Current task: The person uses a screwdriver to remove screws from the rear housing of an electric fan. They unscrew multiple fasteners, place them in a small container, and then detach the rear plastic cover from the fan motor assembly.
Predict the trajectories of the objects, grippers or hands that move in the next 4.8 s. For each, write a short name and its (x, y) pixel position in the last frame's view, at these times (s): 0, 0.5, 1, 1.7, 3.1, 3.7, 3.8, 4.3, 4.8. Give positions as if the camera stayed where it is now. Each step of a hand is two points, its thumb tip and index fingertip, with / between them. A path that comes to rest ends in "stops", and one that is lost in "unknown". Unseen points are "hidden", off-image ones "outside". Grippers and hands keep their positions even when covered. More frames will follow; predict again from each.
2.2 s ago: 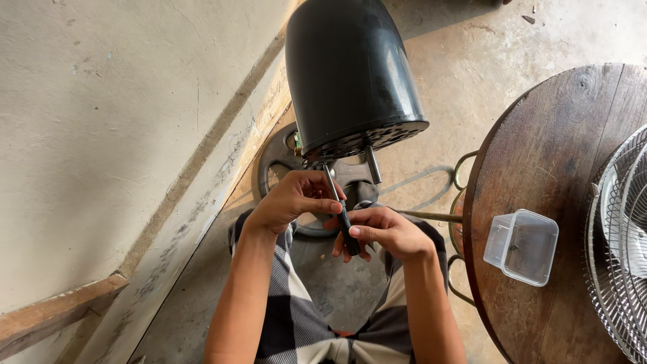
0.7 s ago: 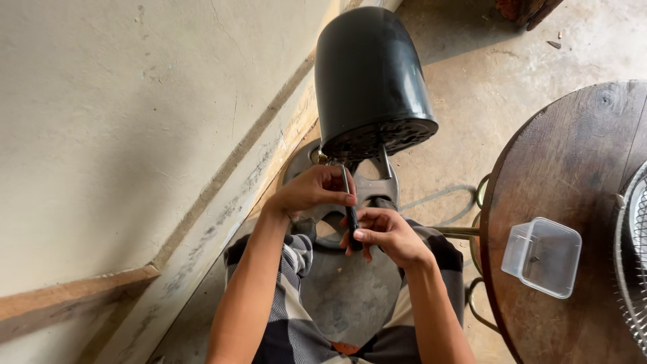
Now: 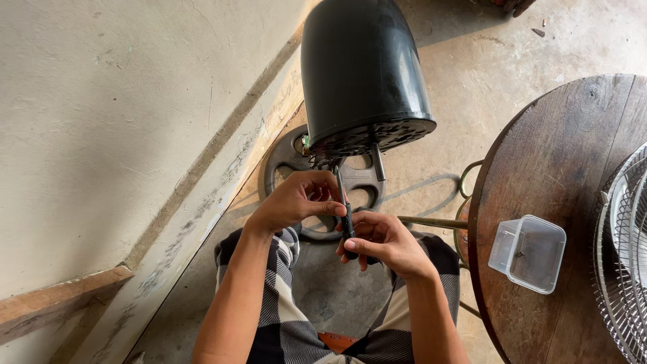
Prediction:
right hand: (347, 240)/(341, 229) (346, 235)/(336, 223) (340, 237)/(339, 223) (351, 233)/(341, 214) (352, 237)/(344, 230) (354, 234)/(342, 234) stops

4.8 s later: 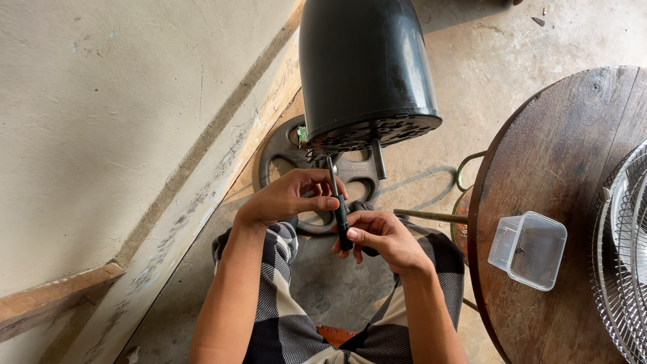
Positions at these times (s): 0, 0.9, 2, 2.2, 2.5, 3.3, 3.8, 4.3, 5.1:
left hand: (338, 208)/(341, 201) (335, 201)/(341, 196) (338, 210)/(341, 201) (340, 211)/(337, 202) (338, 208)/(341, 200) (335, 214)/(335, 203) (333, 214)/(341, 200) (321, 168)/(329, 164) (323, 164)/(323, 171)
right hand: (348, 231)/(340, 233) (348, 231)/(340, 231) (348, 233)/(344, 235) (349, 234)/(346, 235) (347, 234)/(345, 233) (345, 239)/(345, 235) (352, 240)/(335, 240) (347, 245)/(344, 238) (345, 237)/(329, 234)

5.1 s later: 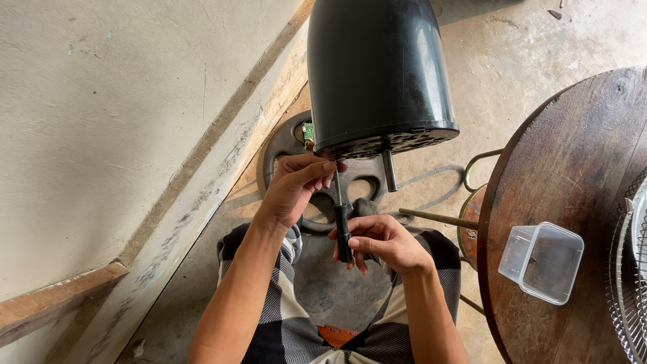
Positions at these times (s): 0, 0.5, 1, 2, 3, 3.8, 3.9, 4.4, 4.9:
black-handled screwdriver: (341, 215) (341, 215) (342, 215) (386, 223) (411, 236) (411, 227) stops
small metal screw: (336, 162) (335, 162) (336, 164) (365, 209) (387, 240) (388, 238) (386, 238) (392, 238) (392, 238)
left hand: (330, 165)/(330, 172) (329, 168)/(333, 171) (331, 171)/(333, 173) (363, 215)/(367, 219) (385, 248)/(386, 252) (387, 250)/(384, 251) (388, 250)/(385, 245) (390, 247)/(393, 237) (391, 246)/(394, 235)
right hand: (351, 240)/(334, 236) (350, 243)/(343, 239) (350, 245)/(343, 240) (382, 251)/(375, 232) (392, 237)/(384, 230) (396, 234)/(387, 232) (395, 233)/(386, 233) (398, 234)/(391, 245) (399, 235)/(392, 241)

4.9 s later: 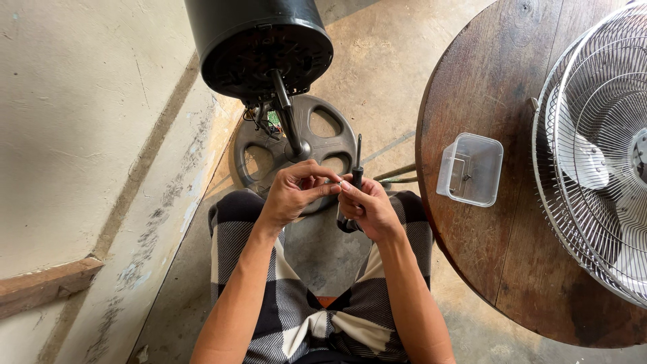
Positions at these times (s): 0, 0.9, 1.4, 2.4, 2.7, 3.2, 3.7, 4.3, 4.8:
black-handled screwdriver: (358, 173) (408, 212) (480, 235) (485, 225) (480, 227) (422, 217) (377, 172) (355, 95) (353, 85)
small metal screw: (339, 184) (382, 222) (444, 216) (484, 173) hidden hidden hidden hidden hidden
round black perforated cover plate: (268, 62) (268, 62) (268, 62) (268, 62) (268, 62) (268, 62) (268, 62) (268, 62) (271, 80)
left hand: (336, 191)/(336, 179) (376, 230)/(382, 217) (439, 224)/(444, 209) (477, 187)/(483, 177) (454, 188)/(460, 178) (352, 175)/(354, 168) (222, 111)/(217, 99) (209, 92)/(200, 57) (217, 88)/(200, 68)
right hand: (346, 182)/(342, 189) (388, 223)/(381, 221) (465, 237)/(472, 212) (473, 228)/(480, 211) (466, 230)/(474, 212) (408, 226)/(414, 204) (358, 168)/(355, 160) (332, 84)/(340, 52) (329, 73)/(338, 50)

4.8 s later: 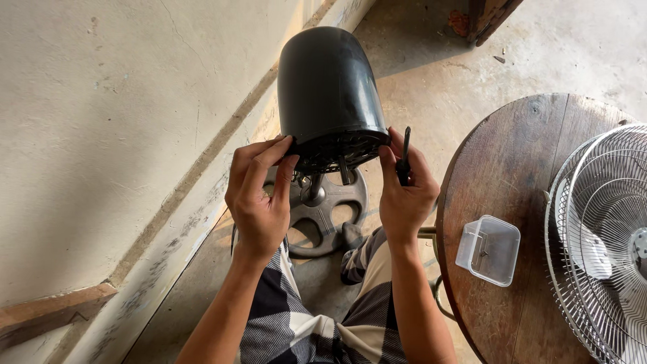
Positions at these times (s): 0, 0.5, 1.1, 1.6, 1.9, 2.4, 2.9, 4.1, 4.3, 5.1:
black-handled screwdriver: (403, 162) (405, 166) (407, 168) (410, 167) (410, 165) (411, 164) (411, 169) (419, 262) (425, 270) (437, 283)
round black perforated cover plate: (339, 152) (340, 153) (340, 156) (338, 163) (337, 162) (340, 160) (339, 173) (349, 253) (355, 261) (365, 272)
left hand: (296, 156)/(288, 140) (294, 157)/(291, 144) (295, 157)/(289, 143) (300, 162)/(290, 148) (297, 163)/(291, 148) (299, 165)/(290, 148) (304, 172)/(290, 148) (308, 244)/(313, 233) (313, 253)/(318, 241) (323, 261)/(328, 245)
right hand: (384, 148)/(394, 131) (385, 152)/(394, 136) (385, 155)/(394, 138) (390, 161)/(390, 146) (391, 161)/(388, 148) (390, 157)/(387, 146) (391, 163)/(385, 155) (400, 256)/(399, 237) (406, 264)/(406, 244) (419, 277)/(416, 259)

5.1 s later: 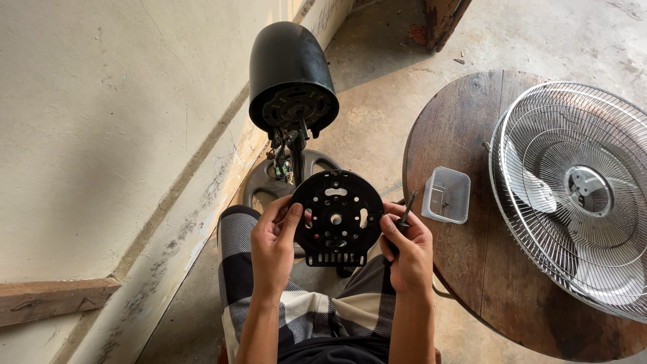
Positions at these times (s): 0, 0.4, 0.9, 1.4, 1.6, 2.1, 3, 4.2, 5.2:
black-handled screwdriver: (402, 222) (411, 227) (404, 229) (416, 228) (425, 227) (440, 235) (555, 294) (561, 285) (385, 232)
round black perforated cover plate: (337, 217) (349, 207) (358, 209) (355, 198) (359, 189) (377, 195) (525, 217) (564, 230) (547, 223)
left hand: (298, 209)/(303, 198) (330, 216)/(314, 188) (378, 261)/(359, 203) (336, 215)/(337, 207) (332, 208)/(329, 192) (347, 214)/(343, 195) (495, 229)/(478, 186) (549, 236)/(541, 218) (353, 201)/(352, 202)
right hand: (386, 218)/(383, 206) (390, 220)/(391, 207) (376, 225)/(381, 209) (393, 218)/(397, 205) (402, 218)/(409, 201) (414, 227)/(426, 205) (523, 268)/(572, 257) (545, 267)/(573, 263) (375, 231)/(380, 222)

